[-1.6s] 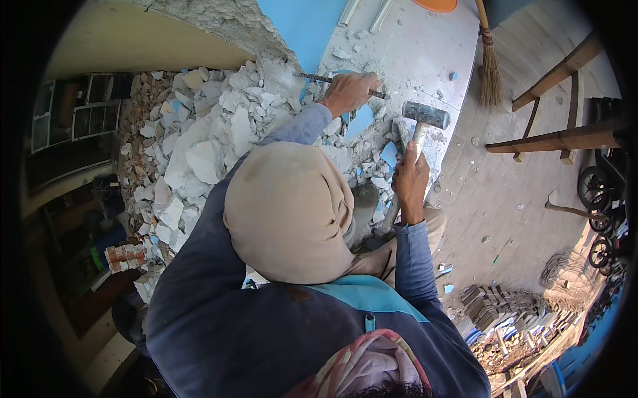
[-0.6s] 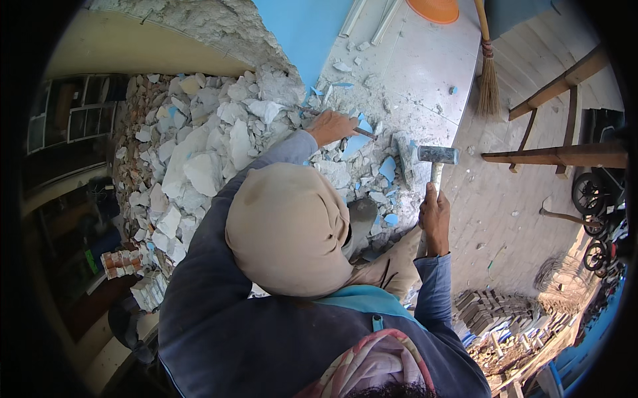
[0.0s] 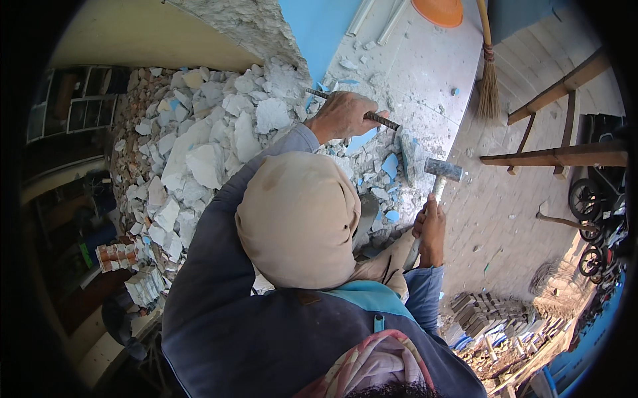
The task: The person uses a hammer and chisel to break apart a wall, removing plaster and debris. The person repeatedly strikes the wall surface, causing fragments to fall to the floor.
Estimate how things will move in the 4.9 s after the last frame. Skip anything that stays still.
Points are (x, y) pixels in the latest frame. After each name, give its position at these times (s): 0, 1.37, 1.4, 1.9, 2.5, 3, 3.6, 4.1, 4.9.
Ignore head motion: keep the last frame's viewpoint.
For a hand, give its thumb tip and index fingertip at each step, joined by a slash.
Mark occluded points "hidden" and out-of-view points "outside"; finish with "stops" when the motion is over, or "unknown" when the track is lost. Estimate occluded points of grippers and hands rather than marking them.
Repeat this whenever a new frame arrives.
small sledgehammer with white handle: (438, 189) (466, 184) (479, 182) (455, 95) (514, 109) (459, 107) (412, 121) (397, 104) (483, 148)
steel rod chisel: (353, 109) (324, 69) (326, 67) (318, 58) (324, 56) (326, 60) (303, 78) (303, 75) (308, 72)
left hand: (385, 121)/(365, 117) (348, 62)/(331, 70) (347, 57)/(331, 67) (339, 43)/(326, 57) (344, 44)/(331, 56) (344, 48)/(331, 59) (323, 63)/(311, 75) (321, 59)/(313, 72) (328, 56)/(318, 67)
right hand: (433, 194)/(426, 211) (460, 198)/(441, 210) (470, 196)/(447, 206) (443, 114)/(429, 138) (506, 130)/(474, 142) (457, 122)/(440, 148) (406, 141)/(399, 157) (392, 126)/(389, 143) (468, 145)/(431, 137)

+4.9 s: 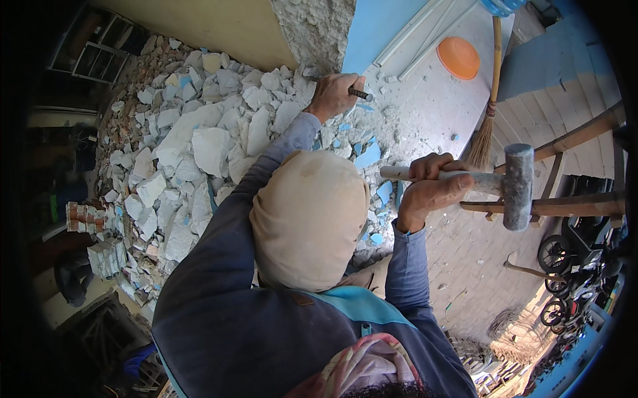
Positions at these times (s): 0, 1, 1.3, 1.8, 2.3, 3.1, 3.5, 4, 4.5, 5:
small sledgehammer with white handle: (484, 183) (429, 197) (432, 196) (408, 179) (405, 174) (489, 211) (392, 173) (386, 154) (439, 191) (430, 217)
steel rod chisel: (340, 88) (364, 114) (346, 112) (352, 112) (357, 112) (359, 108) (358, 106) (342, 103) (367, 135) (374, 133)
left hand: (363, 79)/(349, 86) (399, 121)/(383, 121) (376, 119)/(362, 119) (385, 120)/(373, 120) (392, 116)/(377, 116) (392, 113)/(378, 114) (389, 110)/(376, 111) (374, 104)/(361, 107) (392, 144)/(393, 136) (400, 153)/(402, 146)
right hand: (475, 179)/(443, 169) (426, 203)/(415, 221) (429, 206)/(415, 221) (401, 189)/(391, 197) (400, 178)/(387, 194) (492, 216)/(468, 215) (393, 177)/(381, 192) (381, 159)/(370, 174) (438, 191)/(425, 206) (428, 220)/(417, 233)

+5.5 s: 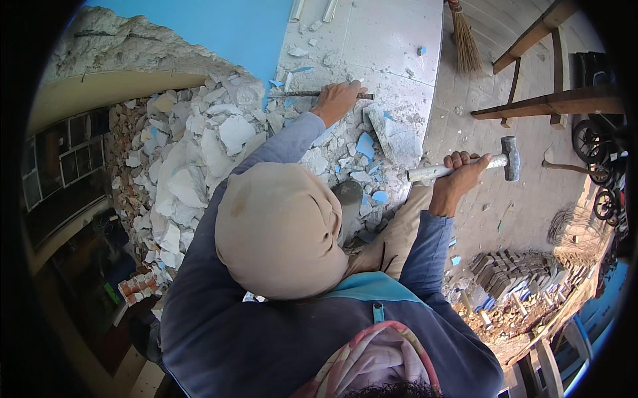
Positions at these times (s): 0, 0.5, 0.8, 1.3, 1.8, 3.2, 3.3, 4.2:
small sledgehammer with white handle: (489, 162) (498, 176) (387, 132) (494, 165) (513, 175) (384, 128) (381, 135) (399, 143)
steel rod chisel: (323, 95) (321, 94) (321, 93) (322, 94) (321, 94) (318, 96) (316, 96) (305, 106)
left hand: (354, 95)/(354, 91) (355, 94)/(355, 90) (351, 92)/(352, 84) (354, 94)/(356, 88) (353, 94)/(355, 89) (351, 97)/(351, 90) (350, 97)/(350, 90) (327, 107)/(328, 98)
right hand: (491, 154)/(472, 155) (501, 170)/(489, 176) (394, 131)/(388, 146) (496, 153)/(483, 153) (517, 164)/(503, 166) (381, 132)/(378, 146) (380, 143)/(376, 156) (397, 152)/(395, 167)

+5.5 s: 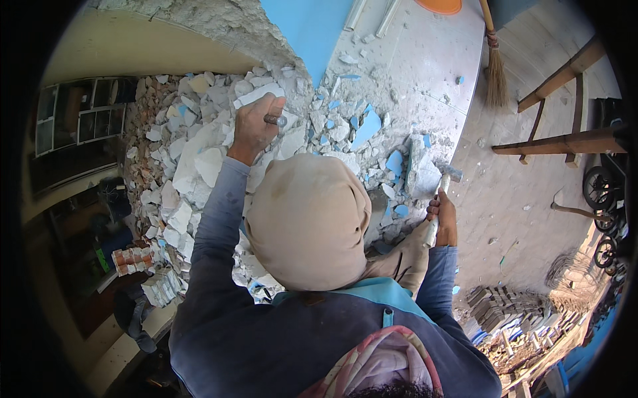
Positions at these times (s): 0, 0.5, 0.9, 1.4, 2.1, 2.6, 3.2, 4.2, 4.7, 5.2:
small sledgehammer with white handle: (444, 187) (444, 188) (447, 191) (476, 191) (463, 199) (473, 201) (488, 171) (437, 139) (470, 159) (475, 189)
steel rod chisel: (265, 116) (301, 110) (260, 125) (291, 124) (373, 89) (370, 82) (370, 81) (368, 87) (358, 100) (357, 101)
left hand: (280, 102)/(270, 112) (335, 110)/(317, 114) (278, 122)/(272, 122) (313, 113)/(301, 117) (409, 103)/(397, 91) (403, 95)/(396, 84) (405, 90)/(400, 83) (397, 93)/(390, 90) (390, 109)/(383, 105) (391, 112)/(385, 107)
right hand: (441, 187)/(437, 195) (440, 187)/(437, 195) (443, 191)/(441, 202) (473, 192)/(462, 202) (458, 202)/(450, 212) (471, 203)/(461, 212) (486, 177)/(471, 181) (428, 149)/(420, 163) (462, 165)/(454, 179) (461, 193)/(452, 197)

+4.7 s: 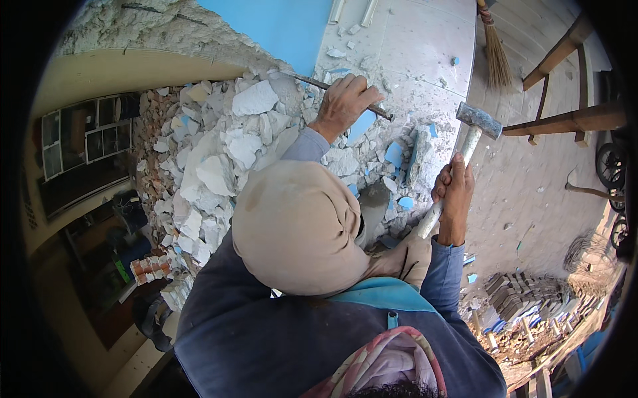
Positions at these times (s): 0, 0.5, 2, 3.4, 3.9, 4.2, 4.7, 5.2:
small sledgehammer with white handle: (469, 145) (476, 178) (409, 189) (433, 134) (439, 123) (421, 148) (404, 167) (424, 172)
steel rod chisel: (345, 95) (342, 96) (308, 105) (321, 76) (311, 95) (295, 98) (292, 96) (291, 86)
left hand: (379, 99)/(371, 96) (379, 104)/(372, 99) (332, 95)/(323, 99) (349, 71)/(342, 71) (332, 85)/(319, 91) (321, 87)/(306, 93) (312, 81)/(303, 88) (307, 69)/(302, 77)
right hand: (461, 153)/(453, 168) (460, 183)/(451, 188) (391, 205)/(390, 193) (414, 136)/(400, 142) (430, 131)/(416, 150) (400, 168)/(391, 157) (357, 184)/(368, 176) (369, 201)/(366, 164)

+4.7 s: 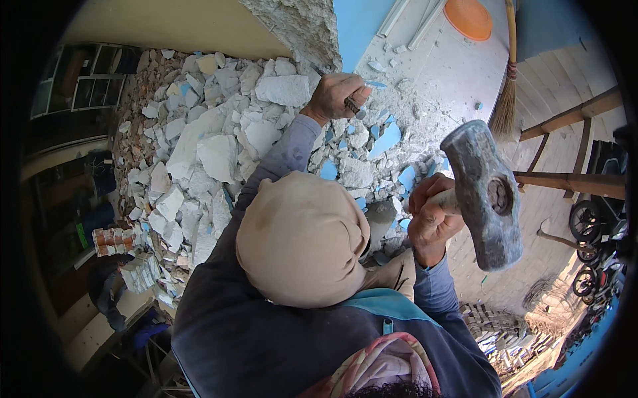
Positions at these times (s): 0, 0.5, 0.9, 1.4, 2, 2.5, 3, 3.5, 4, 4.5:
small sledgehammer with white handle: (463, 199) (492, 209) (456, 156) (494, 162) (528, 210) (529, 210) (524, 191) (506, 192) (478, 183) (410, 129)
steel rod chisel: (342, 97) (343, 86) (342, 79) (340, 75) (344, 76) stops
left hand: (369, 89)/(354, 93) (367, 76)/(355, 81) (364, 65)/(349, 75) (368, 62)/(353, 71) (370, 66)/(354, 73) (375, 66)/(357, 74) (376, 66)/(358, 74) (377, 68)/(360, 75) stops
right hand: (426, 207)/(418, 198) (450, 225)/(433, 189) (435, 182)/(429, 177) (466, 191)/(447, 174) (509, 213)/(477, 179) (511, 212)/(479, 184) (505, 192)/(471, 168) (483, 181)/(452, 165) (459, 183)/(433, 162) (408, 133)/(397, 147)

